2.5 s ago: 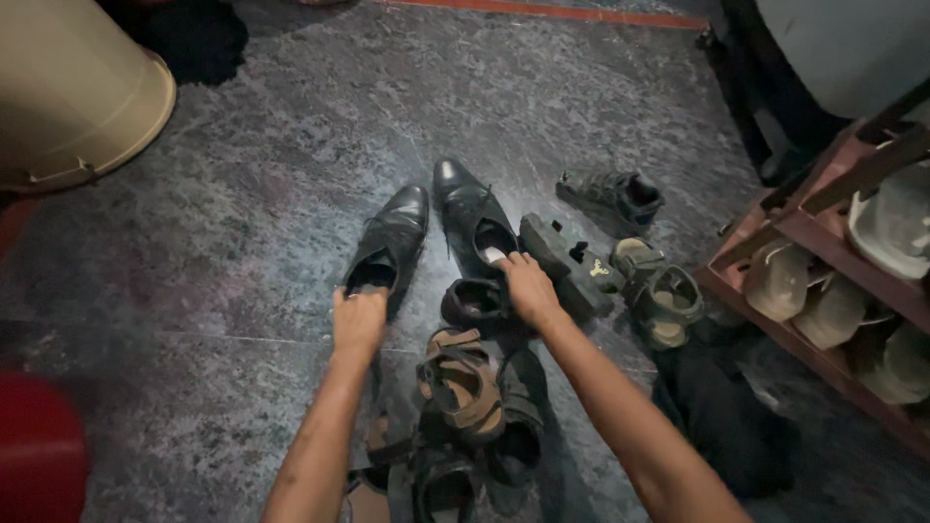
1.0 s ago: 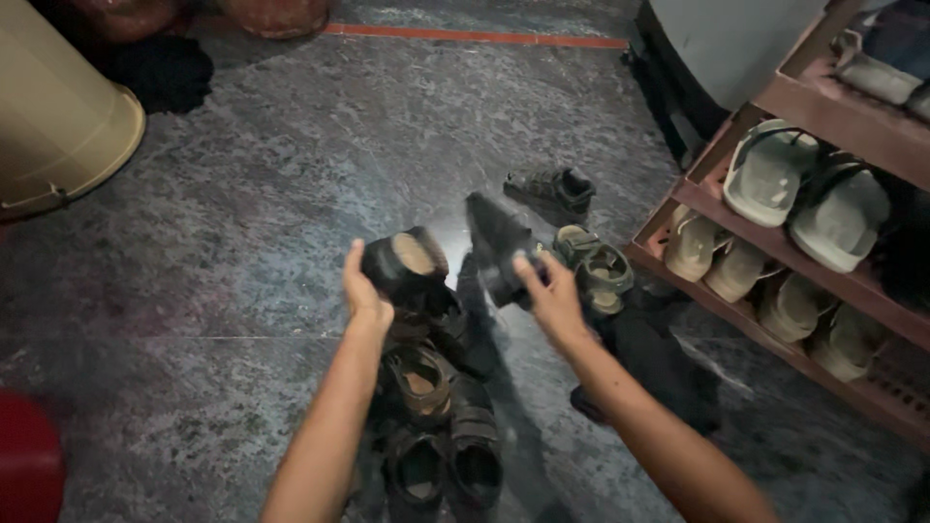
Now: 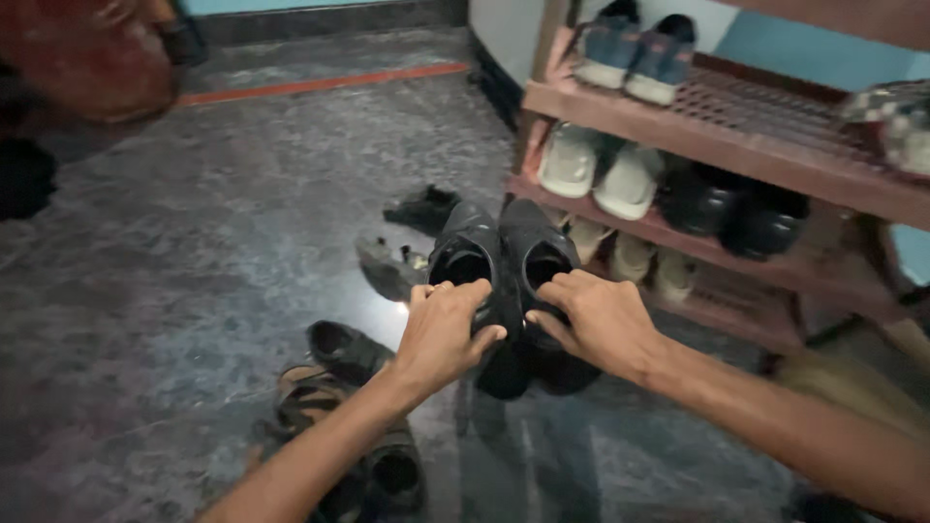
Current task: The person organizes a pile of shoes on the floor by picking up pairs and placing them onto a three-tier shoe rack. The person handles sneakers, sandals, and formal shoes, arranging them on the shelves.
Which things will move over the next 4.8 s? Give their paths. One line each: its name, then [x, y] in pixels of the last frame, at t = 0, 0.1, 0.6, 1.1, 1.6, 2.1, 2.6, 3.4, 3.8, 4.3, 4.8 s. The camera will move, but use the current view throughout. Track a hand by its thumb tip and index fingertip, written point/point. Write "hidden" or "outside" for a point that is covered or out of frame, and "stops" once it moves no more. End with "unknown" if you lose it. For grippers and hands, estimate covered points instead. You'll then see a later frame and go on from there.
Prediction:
black pointed formal shoe: [465, 264] [497, 258] [643, 265] [828, 317] [860, 298] [846, 277] [819, 260] [803, 257] [791, 255] [792, 260] [810, 259]
black pointed formal shoe: [541, 264] [580, 259] [740, 293] [929, 343] outside outside [887, 290] [875, 289] [875, 289] [875, 289] [888, 289]
left hand: [502, 333]/[484, 303] [533, 341]/[521, 311] [676, 368]/[670, 337] [857, 447]/[853, 408] [887, 394]/[890, 366] [857, 348]/[870, 323] [829, 320]/[848, 283] [696, 235]/[698, 184] [702, 229]/[689, 215] [703, 227]/[694, 210] [750, 261]/[759, 216]
right hand: [532, 320]/[543, 301] [574, 330]/[585, 314] [728, 378]/[745, 363] [899, 430]/[916, 408] [925, 400]/outside [888, 343]/[901, 342] [848, 311]/[865, 304] [763, 283]/[792, 238] [769, 271]/[781, 226] [761, 268]/[782, 226] [841, 321]/[885, 275]

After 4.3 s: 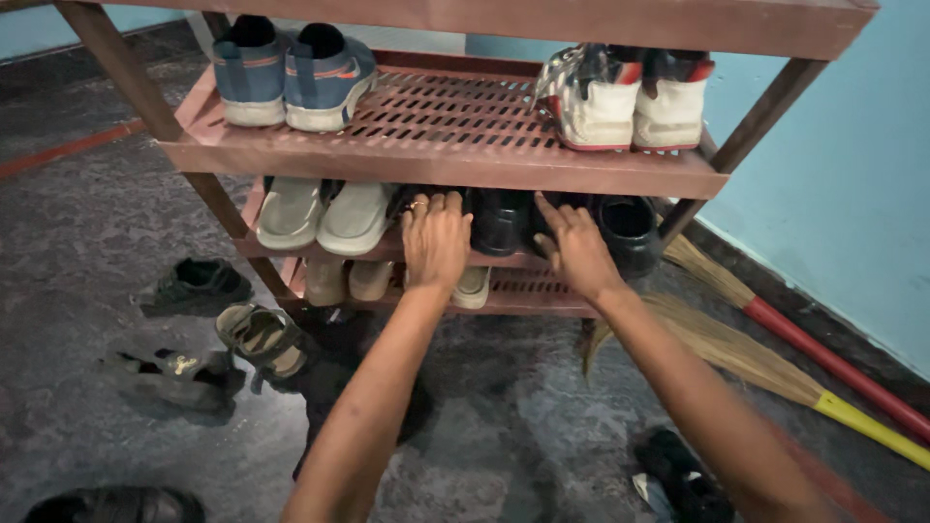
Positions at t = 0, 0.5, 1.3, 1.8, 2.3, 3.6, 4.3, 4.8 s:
black pointed formal shoe: [629, 232] [639, 227] [629, 219] [631, 222] [635, 222] [607, 220] stops
left hand: [469, 217]/[453, 202] [517, 241]/[506, 193] [529, 227]/[506, 197] [528, 233]/[506, 202] [525, 231]/[504, 200] [142, 407]/[127, 389] [208, 398]/[202, 357] [226, 379]/[195, 346]
right hand: [538, 239]/[540, 191] [614, 271]/[631, 216] [600, 238]/[617, 200] [583, 246]/[573, 202] [556, 271]/[567, 198] [130, 440]/[106, 410] [290, 390]/[256, 340] [291, 384]/[278, 337]

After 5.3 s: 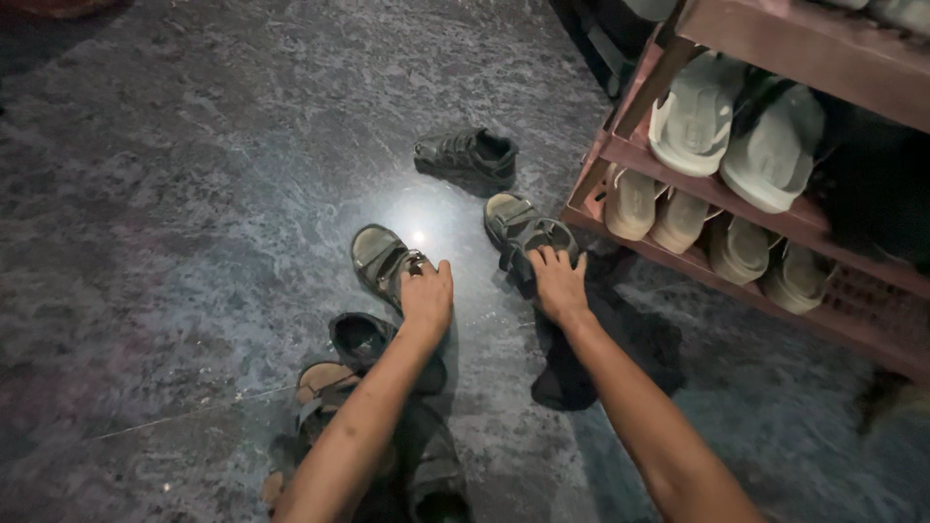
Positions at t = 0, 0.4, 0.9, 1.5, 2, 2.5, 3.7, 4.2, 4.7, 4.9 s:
olive green strap sandal: [392, 267] [409, 270] [485, 268] [509, 327] [811, 307] outside outside outside outside outside
olive green strap sandal: [529, 240] [530, 251] [574, 274] [658, 347] outside outside outside outside outside outside
left hand: [438, 287]/[439, 274] [441, 309]/[445, 277] [498, 357]/[524, 311] [539, 496]/[599, 428] [815, 509]/outside outside outside outside/[926, 45] outside outside
right hand: [540, 285]/[530, 251] [544, 300]/[527, 271] [582, 370]/[572, 289] [674, 488]/[673, 361] outside outside outside outside outside outside

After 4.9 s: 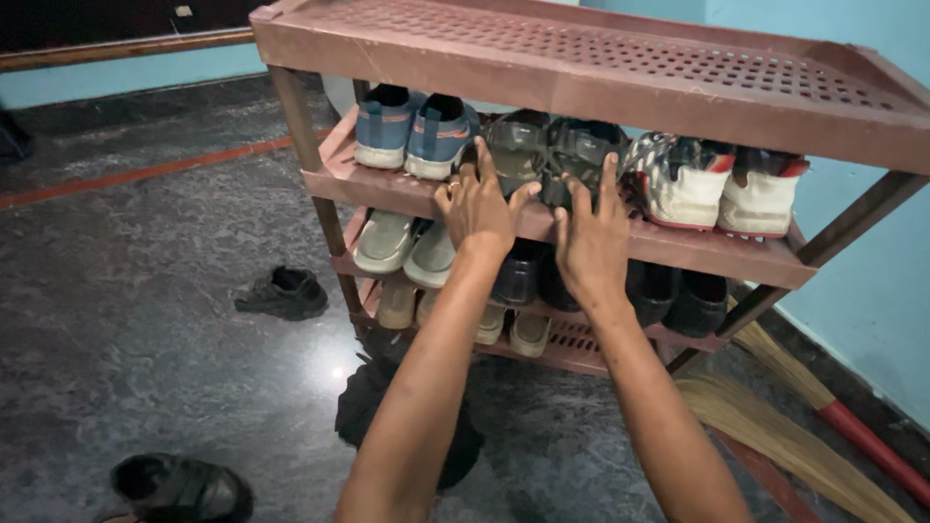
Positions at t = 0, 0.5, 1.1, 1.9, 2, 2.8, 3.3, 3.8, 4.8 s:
olive green strap sandal: [514, 150] [507, 195] stops
olive green strap sandal: [583, 161] [612, 194] stops
brown and black sandal: outside outside outside outside outside [161, 461] [189, 467] [202, 459] [179, 263]
left hand: [538, 188]/[474, 137] [486, 267]/[478, 215] [331, 402]/[326, 369] outside outside outside/[137, 483] outside outside [123, 406]/outside
right hand: [559, 211]/[571, 178] [488, 250]/[487, 216] [332, 395]/[308, 365] outside outside outside/[176, 519] [228, 500]/[173, 469] [234, 495]/[208, 469] [230, 387]/[224, 317]

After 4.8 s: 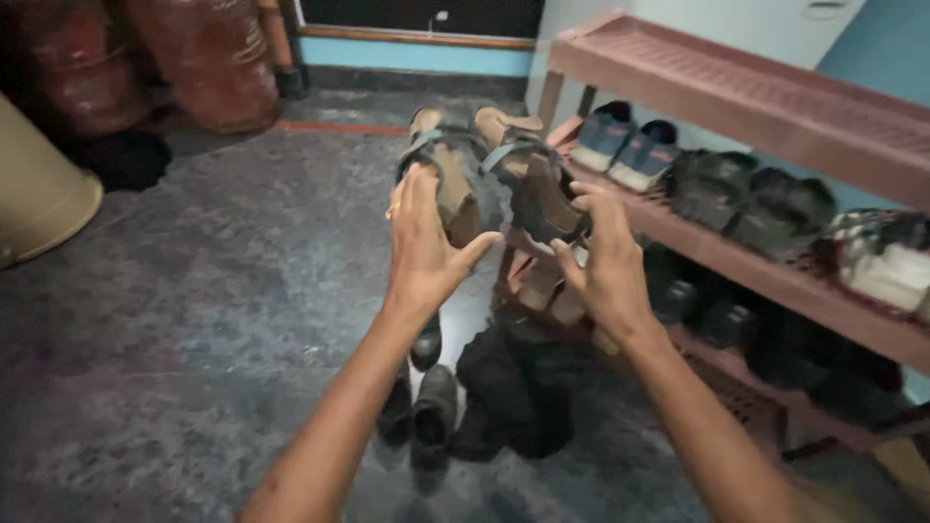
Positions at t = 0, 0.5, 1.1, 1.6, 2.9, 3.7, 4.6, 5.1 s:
brown and black sandal: [448, 177] [610, 55] outside [687, 21] [683, 48] [691, 50] hidden hidden
brown and black sandal: [529, 177] [755, 82] outside [766, 38] [754, 67] [749, 72] hidden hidden
left hand: [497, 237]/[438, 168] [630, 164]/[629, 83] [689, 56]/outside [669, 79]/[697, 7] [685, 89]/[649, 19] [688, 90]/[650, 31] [603, 207]/[620, 137] [488, 308]/[502, 283]
right hand: [554, 244]/[579, 202] [736, 193]/[820, 151] [771, 83]/[839, 28] [734, 88]/[780, 42] [733, 102]/[776, 60] [724, 109]/[783, 59] [639, 161]/[663, 122] [498, 296]/[500, 266]

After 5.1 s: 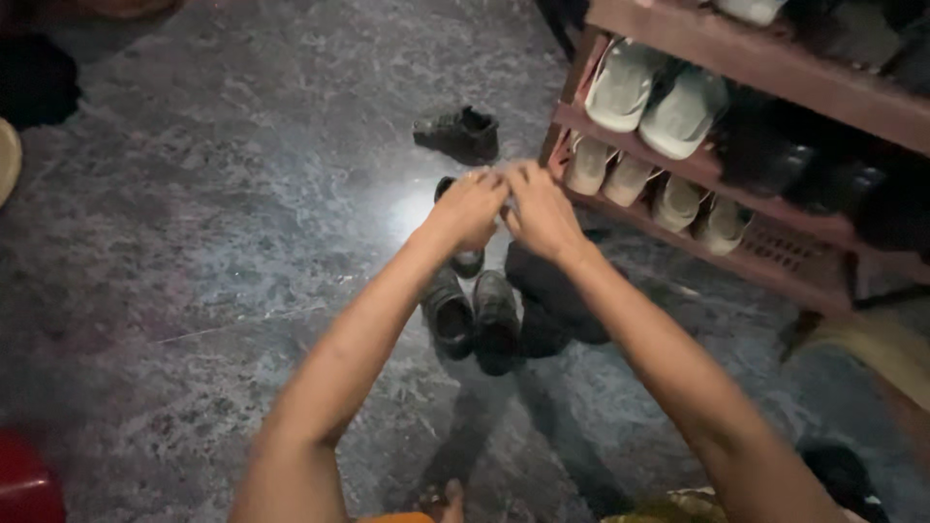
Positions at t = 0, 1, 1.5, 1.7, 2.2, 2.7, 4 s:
black velcro shoe: [448, 312] [443, 273] [440, 274] [435, 272] [422, 264] [417, 245] [415, 246]
black velcro shoe: [496, 320] [499, 298] [497, 276] stops
worn black sneaker: [456, 134] [456, 134] [456, 134] [456, 134] [456, 134] [456, 134] [479, 180]
left hand: [492, 224]/[504, 190] [467, 319]/[464, 298] [460, 333]/[445, 307] [466, 321]/[448, 299] [463, 299]/[443, 291] [455, 287]/[439, 283] [444, 283]/[443, 281]
right hand: [506, 211]/[502, 172] [512, 300]/[515, 279] [510, 289]/[518, 265] [513, 297]/[519, 267] [506, 271]/[511, 236] [481, 172]/[478, 120] [493, 236]/[499, 212]

